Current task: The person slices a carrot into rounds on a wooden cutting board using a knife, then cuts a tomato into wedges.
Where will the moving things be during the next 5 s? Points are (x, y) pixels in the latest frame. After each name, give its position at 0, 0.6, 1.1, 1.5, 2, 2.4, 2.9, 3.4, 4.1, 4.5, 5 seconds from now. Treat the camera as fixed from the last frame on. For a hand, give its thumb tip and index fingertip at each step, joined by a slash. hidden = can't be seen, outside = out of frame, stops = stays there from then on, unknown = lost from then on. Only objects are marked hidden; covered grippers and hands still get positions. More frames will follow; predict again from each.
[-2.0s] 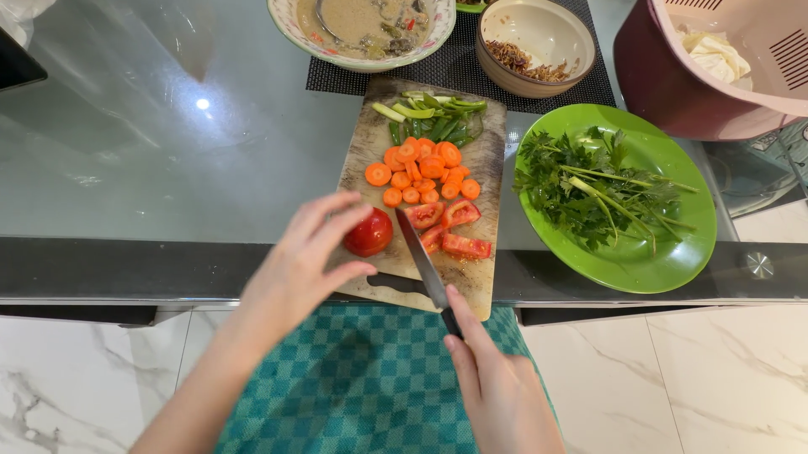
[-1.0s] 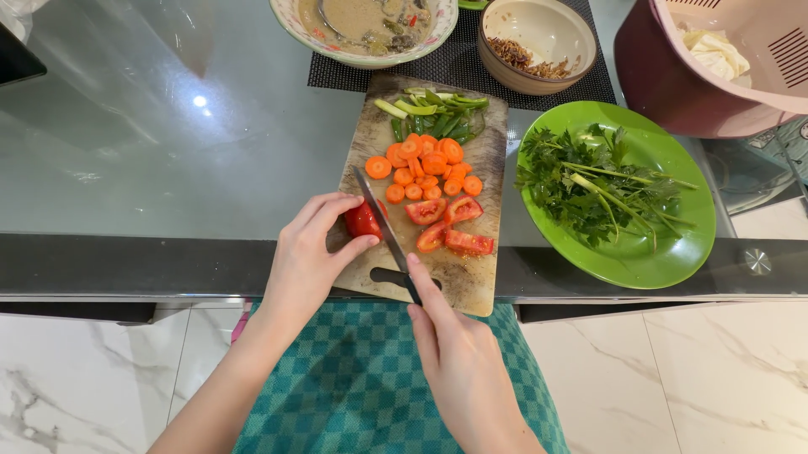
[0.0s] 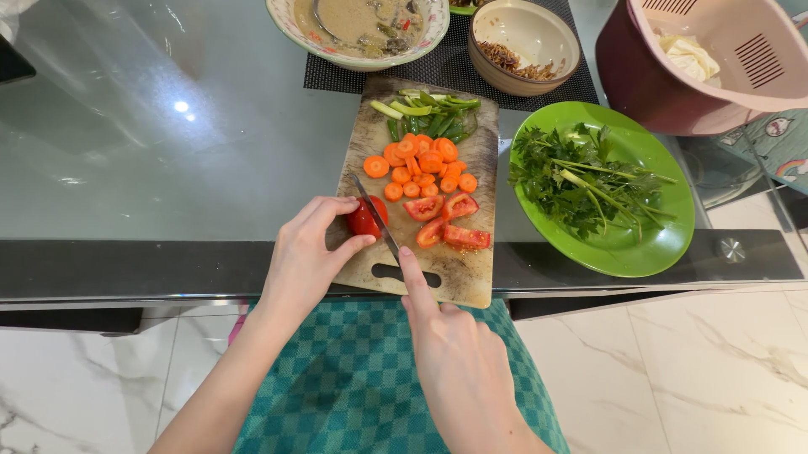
knife with black and yellow handle: (390, 242) (375, 230) (365, 218) (371, 225) (378, 233) (384, 240) (380, 225) (379, 227) (471, 248) (498, 268) (565, 332)
red tomato half: (367, 217) (358, 216) (354, 219) (358, 208) (352, 211) (359, 222) (360, 214) (364, 212) (370, 213) (375, 214) (391, 214)
left hand: (368, 236)/(352, 206) (361, 235)/(345, 204) (358, 239)/(338, 209) (360, 220)/(344, 195) (355, 230)/(337, 202) (364, 237)/(345, 208) (368, 233)/(346, 204) (366, 232)/(348, 202) (376, 230)/(354, 182) (396, 234)/(376, 188) (405, 237)/(382, 183)
right hand: (406, 313)/(410, 244) (390, 282)/(392, 222) (390, 282)/(385, 219) unknown

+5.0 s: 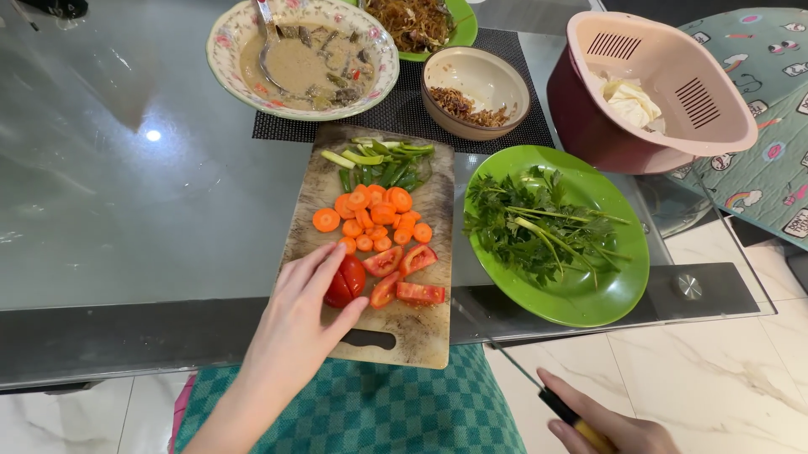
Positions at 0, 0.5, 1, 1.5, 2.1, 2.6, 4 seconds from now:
knife with black and yellow handle: (537, 385) (521, 339) (508, 366) (345, 367) (393, 364) (493, 355) (482, 334)
left hand: (361, 301)/(336, 244) (357, 304)/(340, 253) (261, 260)/(293, 246) (189, 245)/(256, 226) (207, 261)/(267, 247) (310, 285)/(318, 271) (346, 307)/(321, 262)
right hand: (551, 415)/(547, 364) (550, 387)/(535, 330) (528, 403)/(514, 356) (369, 413)/(357, 354) (415, 417)/(409, 351) (512, 408)/(519, 366) (489, 386)/(498, 333)

